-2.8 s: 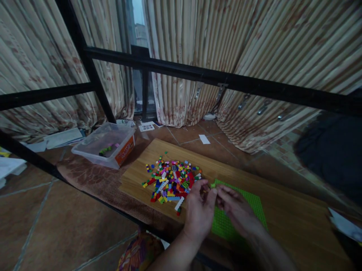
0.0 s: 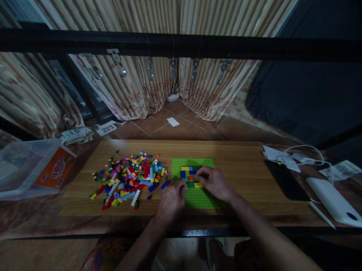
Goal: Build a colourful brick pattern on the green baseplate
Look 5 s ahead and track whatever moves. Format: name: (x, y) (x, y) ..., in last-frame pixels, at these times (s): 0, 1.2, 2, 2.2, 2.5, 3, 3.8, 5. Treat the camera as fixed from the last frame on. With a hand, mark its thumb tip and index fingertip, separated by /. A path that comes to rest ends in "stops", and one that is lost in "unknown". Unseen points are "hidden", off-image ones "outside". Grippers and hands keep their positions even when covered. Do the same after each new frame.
left hand: (185, 187)/(188, 188) (183, 187)/(186, 186) (184, 188)/(186, 191) (184, 188)/(187, 190) (183, 188)/(187, 190) (184, 187)/(186, 189) (183, 187)/(187, 188) (188, 180)/(188, 183)
right hand: (198, 177)/(196, 178) (195, 179)/(193, 181) (194, 179)/(194, 182) (197, 177)/(197, 180) (201, 178)/(202, 181) (197, 179)/(202, 180) (195, 181)/(200, 181) (186, 185)/(182, 182)

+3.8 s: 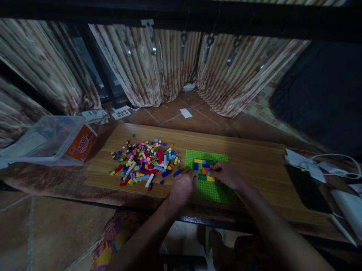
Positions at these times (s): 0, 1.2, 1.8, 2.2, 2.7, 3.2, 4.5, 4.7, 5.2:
small lime green brick: hidden (199, 168) (212, 166) (210, 173) (210, 172) (210, 172) hidden hidden hidden
left hand: (195, 178)/(198, 178) (203, 171)/(201, 174) (203, 174)/(202, 175) (201, 176)/(202, 174) (201, 177)/(203, 175) (202, 178)/(203, 176) (207, 189)/(208, 174) stops
right hand: (207, 173)/(212, 174) (200, 176)/(197, 172) (214, 171)/(212, 168) (210, 177)/(209, 172) (210, 175)/(208, 171) (210, 176)/(208, 172) (211, 173)/(209, 172) stops

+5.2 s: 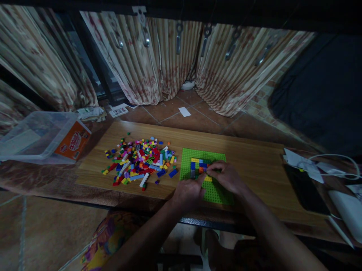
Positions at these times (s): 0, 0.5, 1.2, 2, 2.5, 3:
small yellow brick: hidden hidden hidden hidden (164, 168) (211, 161)
right hand: (208, 171)/(207, 172) (207, 170)/(208, 172) (206, 172)/(209, 174) (168, 171)/(165, 170) (165, 170)/(164, 169) (209, 164)/(206, 161)

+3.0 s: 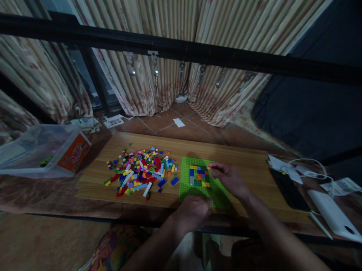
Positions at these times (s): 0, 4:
right hand: (208, 170)/(205, 168) (150, 150)/(149, 148)

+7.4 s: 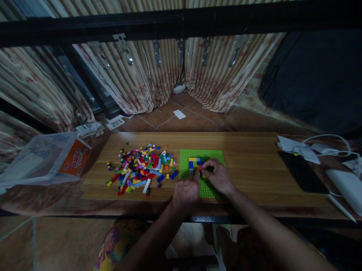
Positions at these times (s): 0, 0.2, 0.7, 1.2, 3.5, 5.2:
left hand: (198, 184)/(199, 172) (198, 185)/(198, 172) (215, 199)/(211, 200) (222, 213)/(219, 212) (213, 222)/(213, 226) unknown
right hand: (203, 169)/(202, 169) (203, 170)/(203, 169) (205, 165)/(205, 164) (202, 177)/(198, 163) (162, 164)/(164, 157) (133, 180)/(130, 180)

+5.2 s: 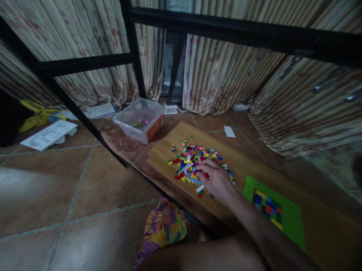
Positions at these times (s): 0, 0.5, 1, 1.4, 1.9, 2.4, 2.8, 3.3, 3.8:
small lilac brick: (193, 175) (187, 174) (244, 190) (274, 203) (264, 205) (264, 206) (265, 206) hidden hidden
right hand: (199, 172)/(195, 171) (189, 174)/(187, 175) (248, 194)/(244, 191) (279, 207)/(274, 205) (269, 209)/(265, 207) (272, 206)/(264, 207) (277, 207)/(272, 207) (270, 207)/(270, 210) (268, 207)/(268, 209)

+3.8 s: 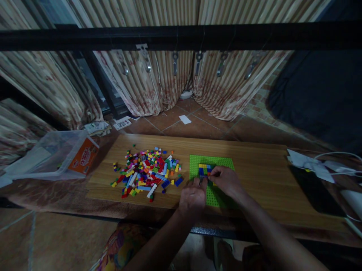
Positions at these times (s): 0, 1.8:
left hand: (203, 190)/(205, 179) (212, 190)/(215, 185)
right hand: (210, 176)/(211, 178) (178, 175)/(179, 177)

